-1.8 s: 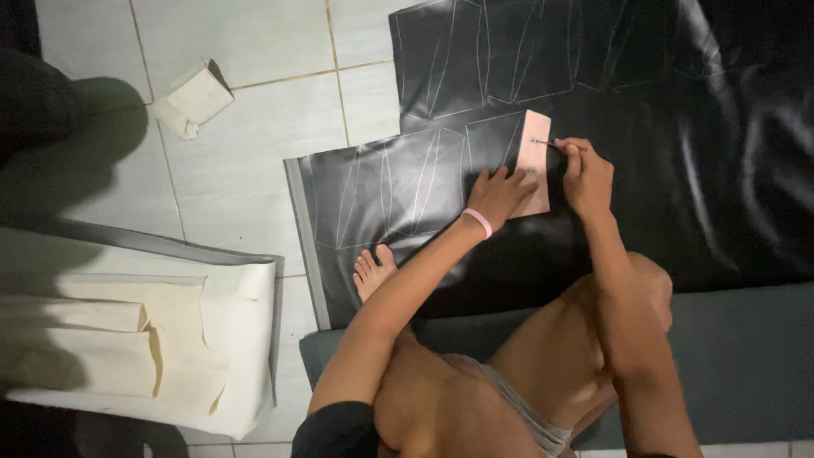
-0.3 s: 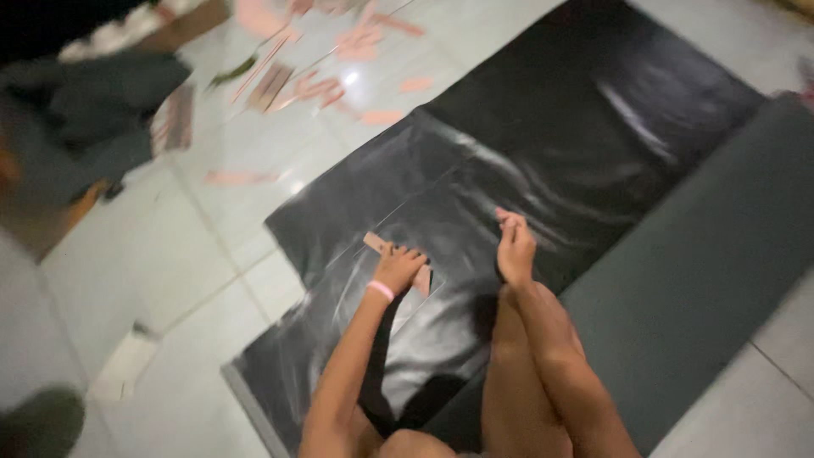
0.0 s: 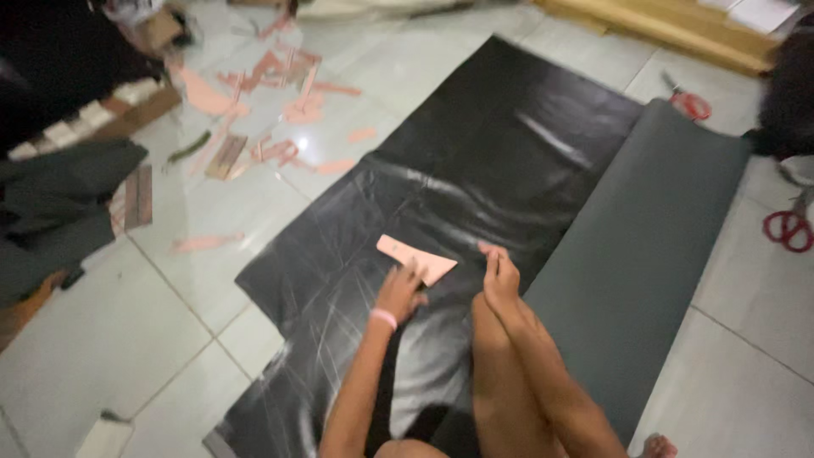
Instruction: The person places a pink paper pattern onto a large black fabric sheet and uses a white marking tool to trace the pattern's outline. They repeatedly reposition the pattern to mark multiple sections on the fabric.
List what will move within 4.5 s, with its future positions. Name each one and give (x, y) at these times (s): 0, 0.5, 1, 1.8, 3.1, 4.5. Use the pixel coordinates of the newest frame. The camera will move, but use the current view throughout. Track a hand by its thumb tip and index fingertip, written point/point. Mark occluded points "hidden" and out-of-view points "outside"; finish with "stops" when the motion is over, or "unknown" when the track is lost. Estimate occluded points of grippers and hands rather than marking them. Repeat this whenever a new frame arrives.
left hand: (423, 298)/(424, 268) (422, 341)/(414, 315) (418, 327)/(414, 311) (344, 298)/(343, 293) (424, 297)/(390, 275) (420, 292)/(401, 277)
right hand: (494, 247)/(485, 245) (480, 263)/(480, 244) (615, 27)/(621, 34) (453, 284)/(432, 252) (453, 290)/(433, 270) (474, 275)/(464, 240)

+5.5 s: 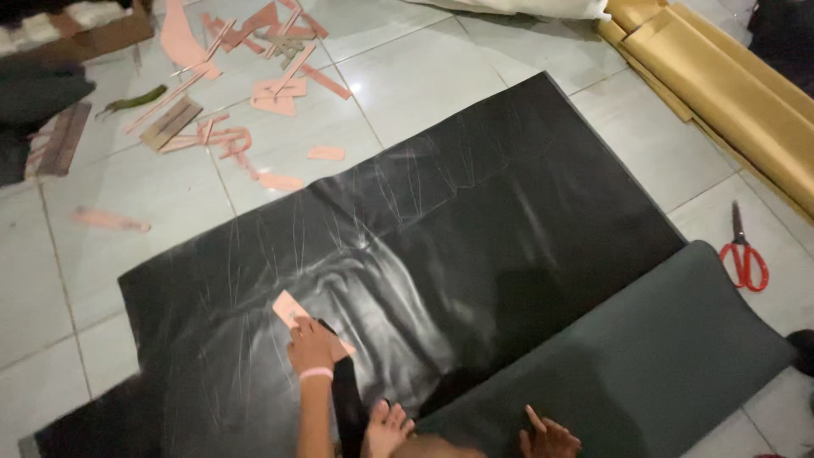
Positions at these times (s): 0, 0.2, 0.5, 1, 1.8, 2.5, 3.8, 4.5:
pink paper pattern: (312, 326) (310, 322) (320, 334) (344, 341) (345, 338) (344, 338) (322, 334) (313, 331)
left hand: (320, 338)/(307, 321) (325, 329)/(312, 320) (349, 349)/(312, 328) (387, 360)/(340, 335) (385, 358)/(342, 334) (381, 357)/(339, 330) (295, 365)/(275, 346) (315, 365)/(290, 330)
right hand: (526, 412)/(533, 386) (520, 418)/(530, 391) (524, 421)/(532, 392) (511, 418)/(530, 389) (519, 418)/(526, 393) (522, 413)/(538, 399) (355, 365)/(341, 326) (347, 362)/(336, 329)

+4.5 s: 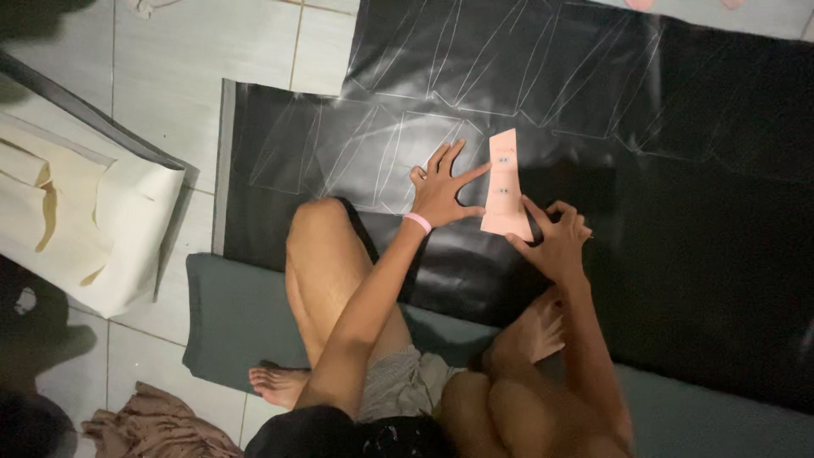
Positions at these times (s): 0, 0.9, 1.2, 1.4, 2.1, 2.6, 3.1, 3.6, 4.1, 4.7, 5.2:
thin marking pen: hidden hidden hidden hidden hidden (527, 126) (538, 246) (508, 240) (522, 187) (511, 190) (521, 165)
left hand: (484, 219)/(487, 168) (482, 225)/(487, 169) (506, 209)/(507, 184) (507, 231)/(515, 207) (490, 217)/(516, 191) (523, 203)/(522, 191) (485, 218)/(509, 199) stops
right hand: (509, 240)/(526, 203) (508, 241)/(524, 205) (554, 202)/(565, 184) (532, 197)/(532, 192) (495, 151)/(500, 147) (538, 120)/(532, 124) (550, 259)/(540, 241) (531, 257)/(520, 248) (537, 198)/(530, 192) (527, 189)/(522, 185) (538, 166)/(527, 166)

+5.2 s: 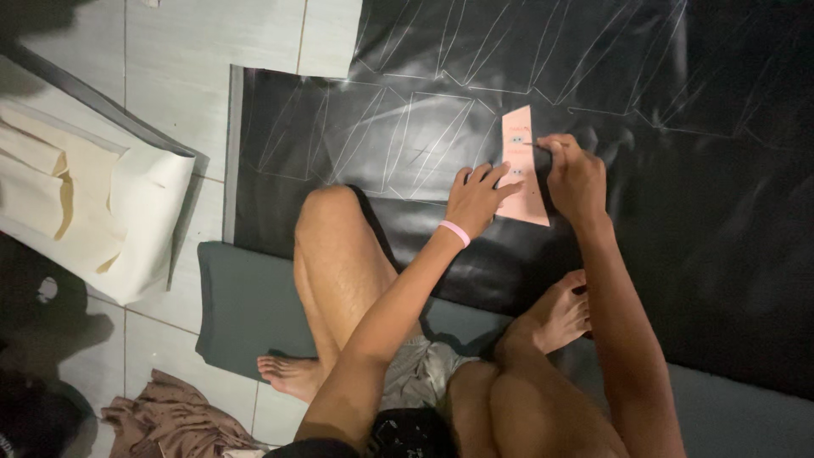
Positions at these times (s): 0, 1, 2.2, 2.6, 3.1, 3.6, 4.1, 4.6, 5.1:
pink paper pattern: (520, 168) (499, 140) (562, 166) (562, 166) (562, 166) (564, 165) (564, 165) (562, 171) (556, 167)
thin marking pen: (535, 144) hidden (658, 204) (659, 203) (661, 202) (662, 202) hidden hidden hidden
left hand: (496, 204)/(520, 185) (491, 163)/(478, 141) (554, 217)/(541, 152) (554, 218)/(542, 152) (553, 226)/(542, 150) (554, 223)/(547, 152) (570, 212)/(575, 178) (557, 235)/(579, 215) (573, 203)/(577, 183)
right hand: (554, 144)/(543, 145) (691, 186)/(671, 185) (565, 223)/(581, 175) (566, 225)/(580, 176) (566, 225)/(582, 176) (567, 226)/(581, 176) (593, 196)/(605, 160) (569, 222)/(563, 214) (561, 124)/(555, 121)

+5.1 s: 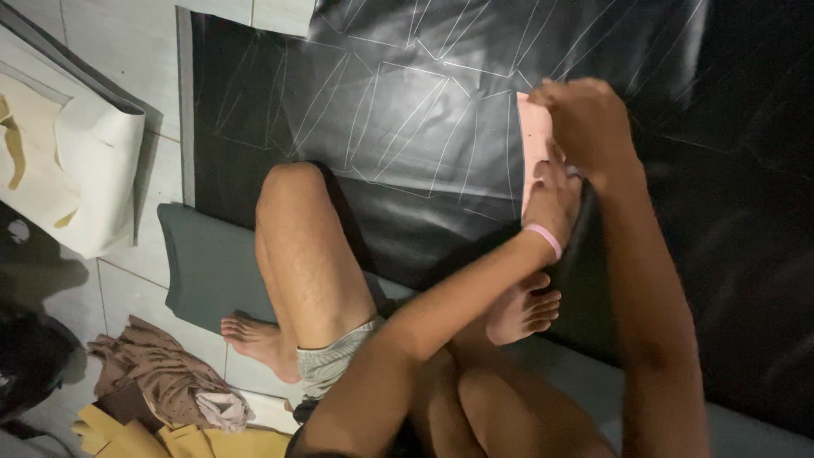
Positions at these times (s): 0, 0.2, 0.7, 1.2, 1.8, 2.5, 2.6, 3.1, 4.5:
pink paper pattern: (539, 153) (540, 151) (543, 155) (541, 160) (544, 159) (545, 158) (546, 158) (538, 146) (603, 197)
thin marking pen: hidden hidden (593, 119) (536, 234) (550, 198) (562, 166) (563, 166) hidden hidden
left hand: (551, 195)/(559, 173) (556, 179)/(553, 162) (528, 192)/(554, 161) (522, 216)/(550, 170) (523, 218)/(546, 156) (526, 220)/(545, 142) (525, 219)/(543, 144) (530, 185)/(562, 168) (532, 181)/(534, 151)
right hand: (543, 113)/(537, 109) (549, 105)/(538, 93) (619, 134)/(605, 122) (558, 255)/(548, 244) (572, 219)/(562, 209) (589, 183)/(574, 173) (588, 181)/(573, 172) (653, 211)/(637, 202) (574, 230)/(621, 210)

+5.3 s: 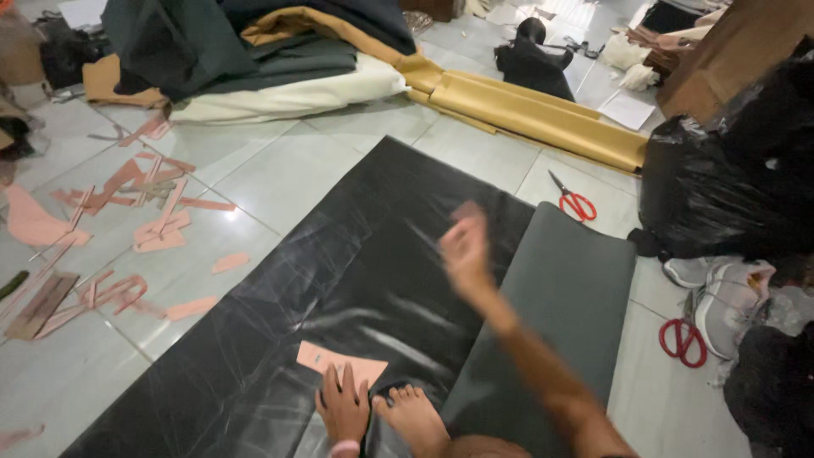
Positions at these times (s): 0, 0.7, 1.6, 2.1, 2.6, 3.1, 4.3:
pink paper pattern: (341, 366) (337, 368) (326, 373) (327, 371) (316, 379) stops
left hand: (363, 383)/(346, 362) (334, 403)/(332, 397) (328, 409)/(325, 406) (311, 394)/(290, 387) (312, 411)/(282, 404) (324, 406)/(296, 389) (338, 402)/(323, 375)
right hand: (451, 243)/(462, 225) (370, 392)/(366, 358) (354, 395)/(335, 360) (359, 389)/(334, 354) (355, 386)/(328, 362) (358, 387)/(332, 364) (314, 337)/(305, 332)

